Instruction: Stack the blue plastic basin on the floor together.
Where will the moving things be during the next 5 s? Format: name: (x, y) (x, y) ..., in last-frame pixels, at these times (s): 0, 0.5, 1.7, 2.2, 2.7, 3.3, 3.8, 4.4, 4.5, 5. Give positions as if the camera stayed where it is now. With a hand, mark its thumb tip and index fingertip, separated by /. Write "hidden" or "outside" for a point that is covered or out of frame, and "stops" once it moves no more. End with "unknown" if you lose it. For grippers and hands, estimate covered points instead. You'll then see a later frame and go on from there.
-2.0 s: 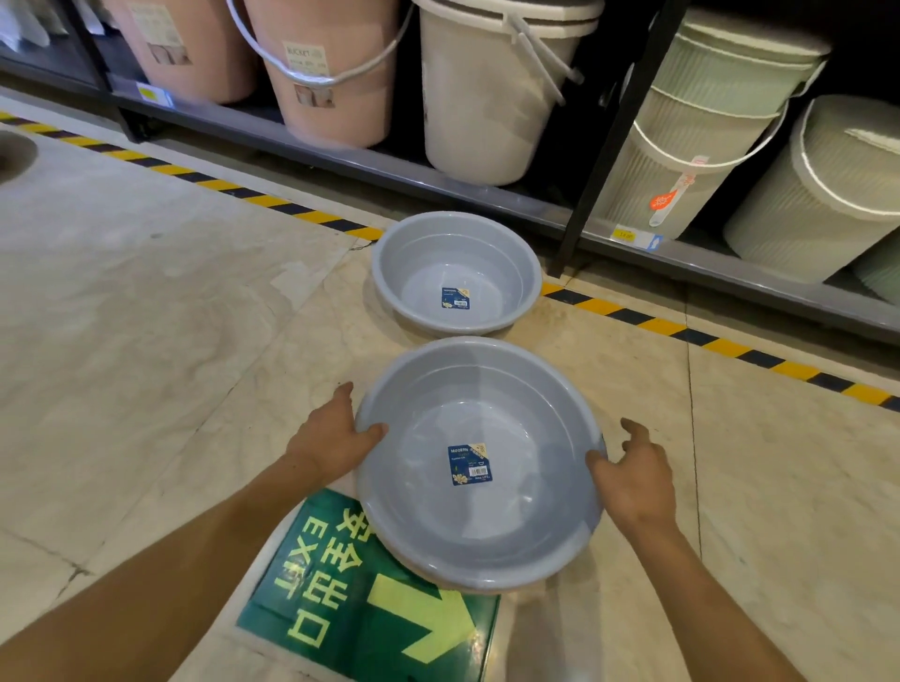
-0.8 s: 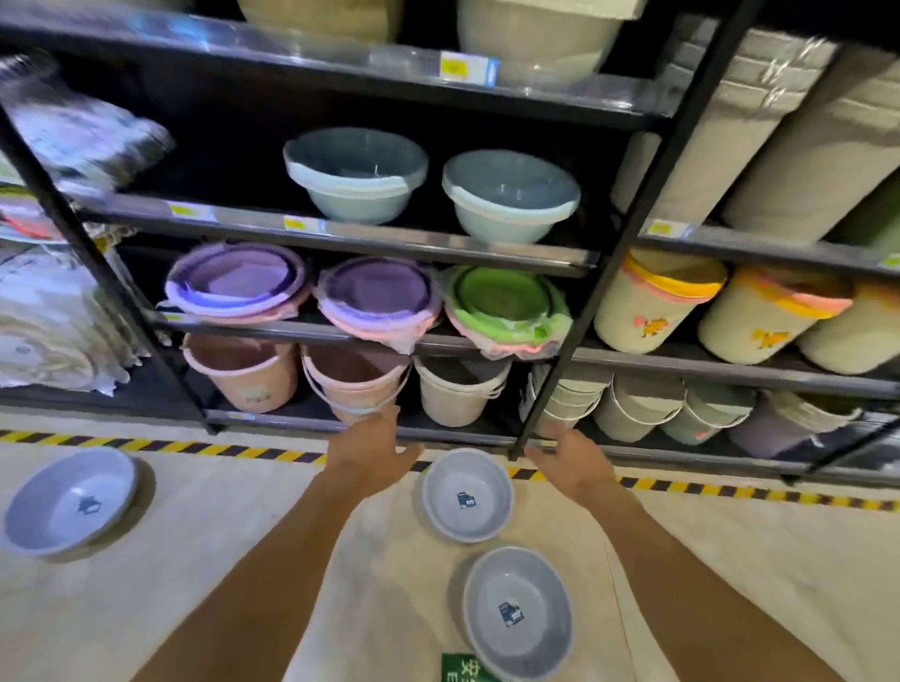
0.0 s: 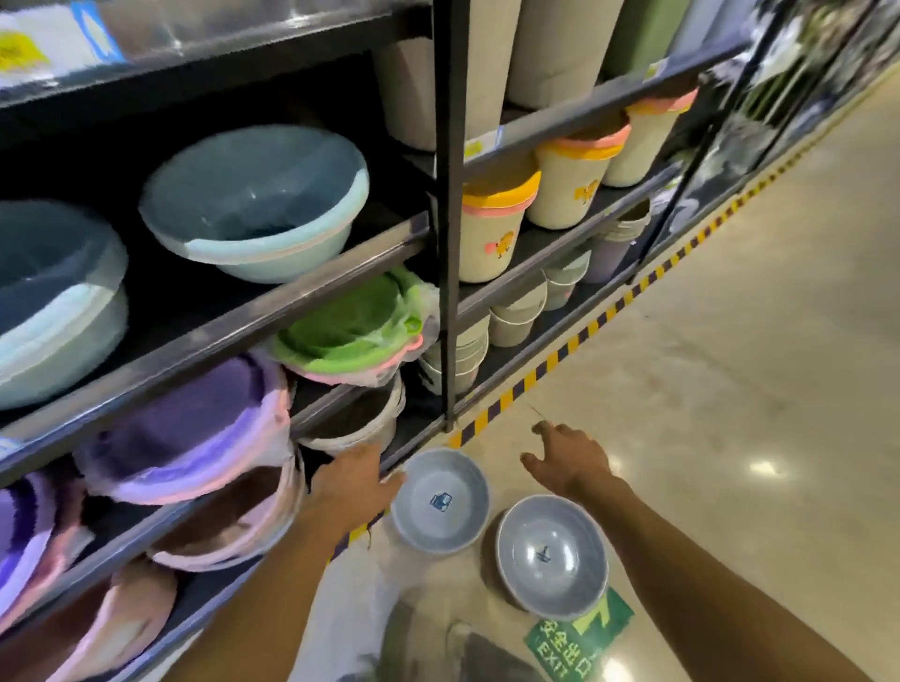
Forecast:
blue plastic basin: (439, 501) (439, 501) (441, 499) (513, 481) (568, 557) (552, 557) (554, 558) (538, 508) (524, 488) (320, 484)
left hand: (404, 471)/(381, 456) (400, 454)/(389, 441) (404, 482)/(399, 480) (473, 448)/(469, 437) (535, 504)/(530, 495) (518, 509)/(515, 500) (515, 518)/(518, 510) (474, 473)/(479, 468) (455, 464)/(457, 456) (144, 586)/(149, 577)
right hand: (520, 452)/(534, 427) (487, 485)/(513, 475) (491, 501)/(497, 494) (565, 509)/(575, 505) (615, 605)/(630, 605) (595, 595)/(607, 593) (580, 599)/(590, 601) (589, 533)/(600, 535) (586, 512)/(598, 514) (389, 460)/(400, 444)

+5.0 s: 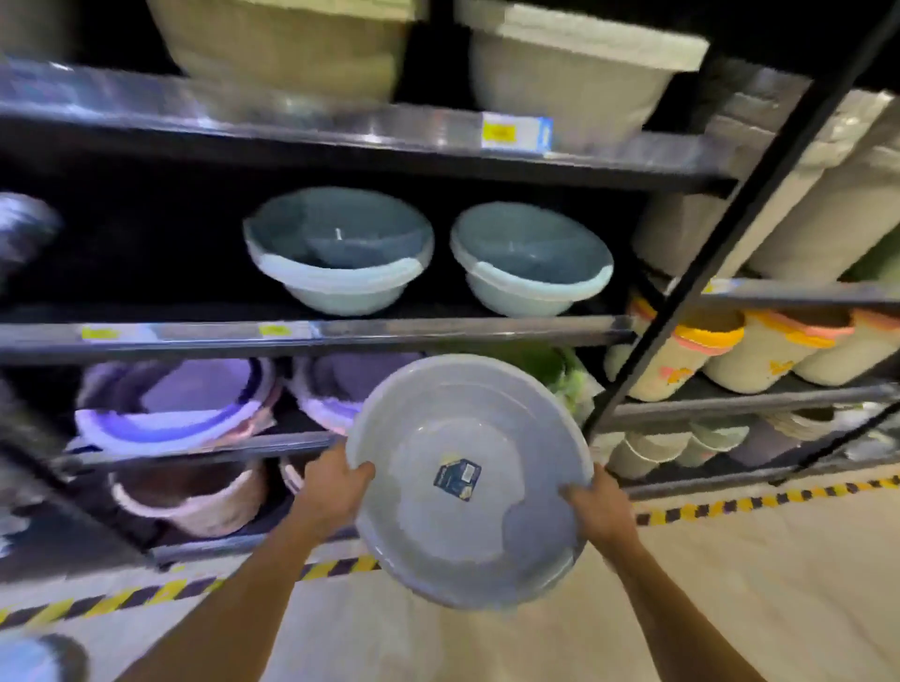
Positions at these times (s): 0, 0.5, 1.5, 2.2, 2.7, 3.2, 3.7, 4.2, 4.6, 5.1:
blue plastic basin: (468, 480) outside (143, 655) (182, 636) (208, 630) (216, 622) stops
blue plastic basin: (28, 661) (28, 661) (28, 661) (28, 661) (28, 661) (28, 661) outside outside outside (65, 587)
left hand: (368, 466)/(365, 463) outside outside outside outside outside outside outside outside outside
right hand: (559, 488)/(566, 482) (45, 665)/(40, 651) (148, 624)/(156, 618) (204, 621)/(206, 616) (221, 621)/(221, 618) (131, 629)/(143, 601) outside/(42, 650) (50, 663)/(59, 638) (38, 659)/(48, 636) (104, 600)/(119, 581)

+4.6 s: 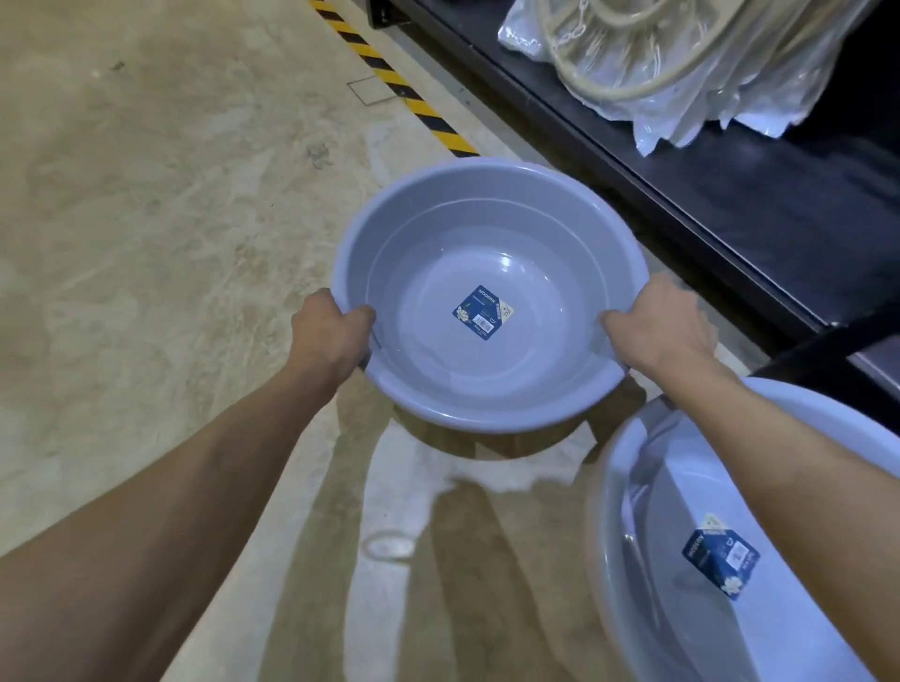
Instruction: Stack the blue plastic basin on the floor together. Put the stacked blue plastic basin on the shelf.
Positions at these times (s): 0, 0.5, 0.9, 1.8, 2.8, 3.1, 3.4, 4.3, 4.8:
blue plastic basin: (489, 295) (715, 271) outside (762, 571) (772, 556) (805, 514) outside hidden hidden
left hand: (365, 314)/(364, 315) (543, 253)/(522, 255) (719, 407)/(680, 407) (644, 527)/(606, 513) (650, 499)/(633, 497) (650, 442)/(649, 452) (737, 374)/(742, 388) unknown
right hand: (614, 316)/(646, 300) outside outside outside outside outside outside unknown

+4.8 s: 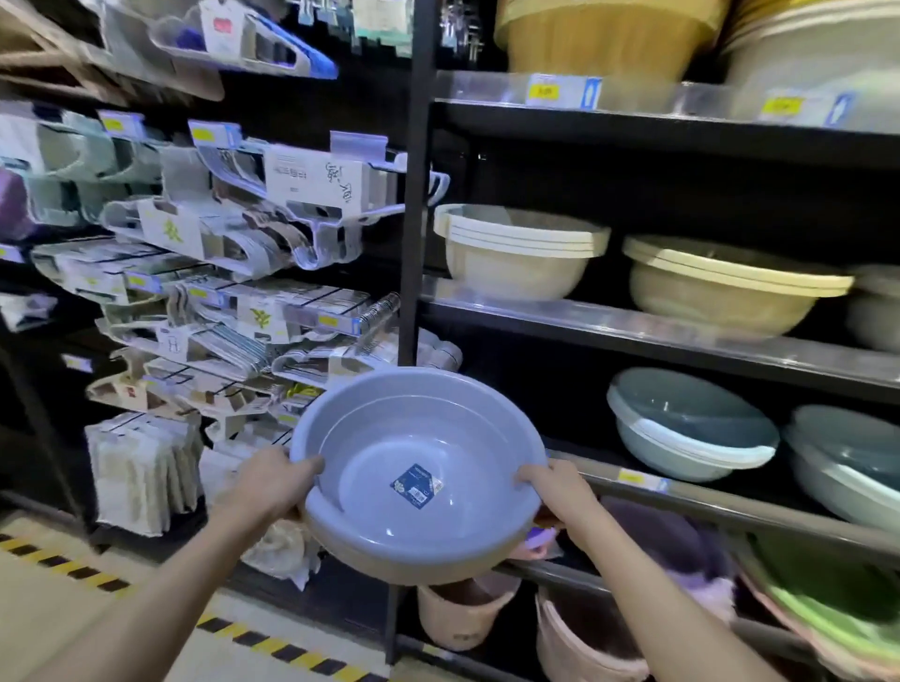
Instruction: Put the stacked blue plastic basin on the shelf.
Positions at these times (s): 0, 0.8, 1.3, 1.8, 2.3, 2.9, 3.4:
stack of blue and pink plastic basins: (419, 565) (541, 515) (523, 448) (520, 420) stops
blue plastic basin: (418, 467) (556, 441) (534, 397) (526, 381) stops
left hand: (319, 466)/(309, 491) (472, 417)/(467, 431) (471, 373)/(465, 391) (476, 362)/(467, 373) (475, 367)/(473, 372) (480, 367)/(474, 370) (497, 408)/(473, 390)
right hand: (517, 477)/(516, 480) (640, 469)/(643, 481) (605, 410)/(605, 419) (590, 392)/(591, 406) (591, 394)/(592, 407) (590, 381)/(594, 392) (554, 423)/(580, 419)

